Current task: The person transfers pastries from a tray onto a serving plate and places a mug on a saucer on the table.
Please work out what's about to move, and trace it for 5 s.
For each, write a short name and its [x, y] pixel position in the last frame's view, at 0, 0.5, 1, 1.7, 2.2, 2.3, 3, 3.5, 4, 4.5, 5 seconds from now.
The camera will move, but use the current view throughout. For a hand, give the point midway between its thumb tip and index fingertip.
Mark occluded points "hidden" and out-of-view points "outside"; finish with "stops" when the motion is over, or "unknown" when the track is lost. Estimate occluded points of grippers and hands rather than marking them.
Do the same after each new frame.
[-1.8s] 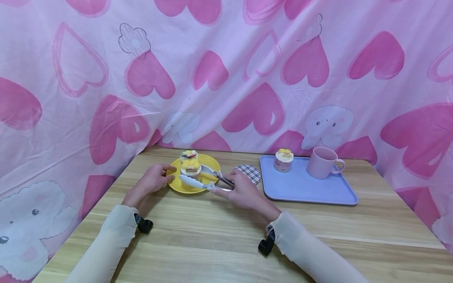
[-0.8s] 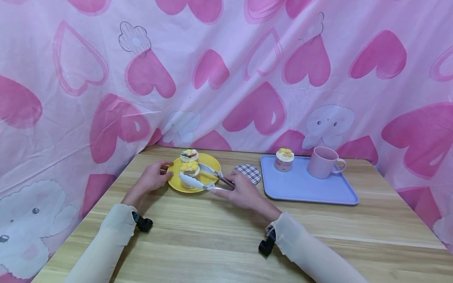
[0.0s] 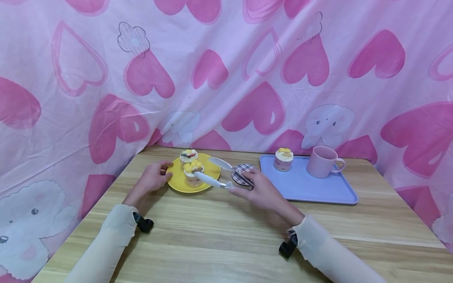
metal tongs with white tips: [228, 178] [246, 173] [265, 172] [284, 166] [294, 162] [296, 162] [300, 166] [299, 170] stops
right hand: [235, 181] [252, 178] [268, 177] [285, 173] [295, 170] [298, 168] [305, 171] [306, 181] stops

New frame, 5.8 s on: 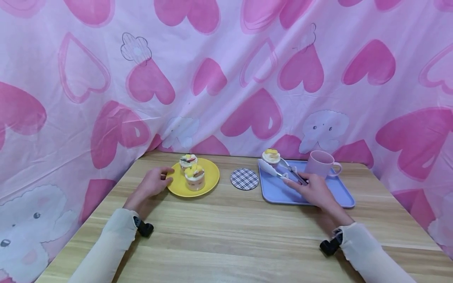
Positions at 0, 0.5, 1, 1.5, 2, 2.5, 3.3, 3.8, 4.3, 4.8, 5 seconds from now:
metal tongs with white tips: [286, 172] [277, 172] [267, 172] [257, 171] [249, 172] [242, 173] [233, 173] [228, 173] [225, 173] stops
cupcake with yellow fruit topping: [271, 160] [262, 161] [251, 160] [241, 160] [233, 160] [227, 162] [217, 162] [213, 162] [211, 162] [206, 163] [205, 164]
right hand: [292, 178] [281, 178] [270, 180] [260, 182] [252, 180] [246, 177] [236, 183] [232, 183] [229, 183] [229, 186] [231, 187]

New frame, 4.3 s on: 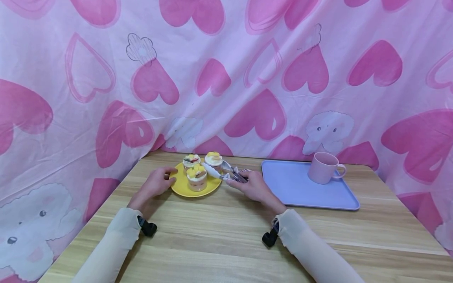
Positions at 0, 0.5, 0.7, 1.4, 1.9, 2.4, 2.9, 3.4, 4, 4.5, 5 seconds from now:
metal tongs with white tips: [228, 174] [227, 175] [229, 176] [235, 179] [240, 177] [252, 180] [265, 183] [277, 186] [291, 189] [302, 193] [318, 200]
left hand: [175, 176] [175, 176] [175, 175] [175, 176] [175, 176] [175, 176] [175, 176] [175, 176] [175, 176] [175, 175] [175, 163]
right hand: [232, 184] [232, 187] [234, 187] [242, 184] [246, 185] [259, 191] [272, 191] [282, 192] [297, 194] [308, 197] [323, 207]

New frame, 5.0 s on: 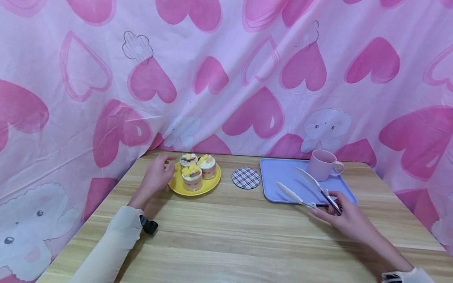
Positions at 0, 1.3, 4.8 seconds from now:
metal tongs with white tips: [316, 198] [337, 215] [333, 210]
pink mug: [321, 165] [321, 165] [309, 161]
left hand: [173, 162] [221, 168] [238, 179]
right hand: [321, 205] [343, 219] [324, 156]

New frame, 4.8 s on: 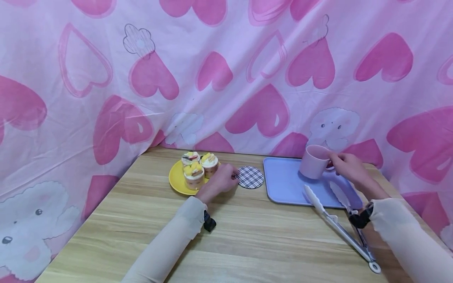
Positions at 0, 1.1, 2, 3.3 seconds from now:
pink mug: [314, 162] [280, 158] [257, 163] hidden
right hand: [330, 156] [293, 154] [270, 160] unknown

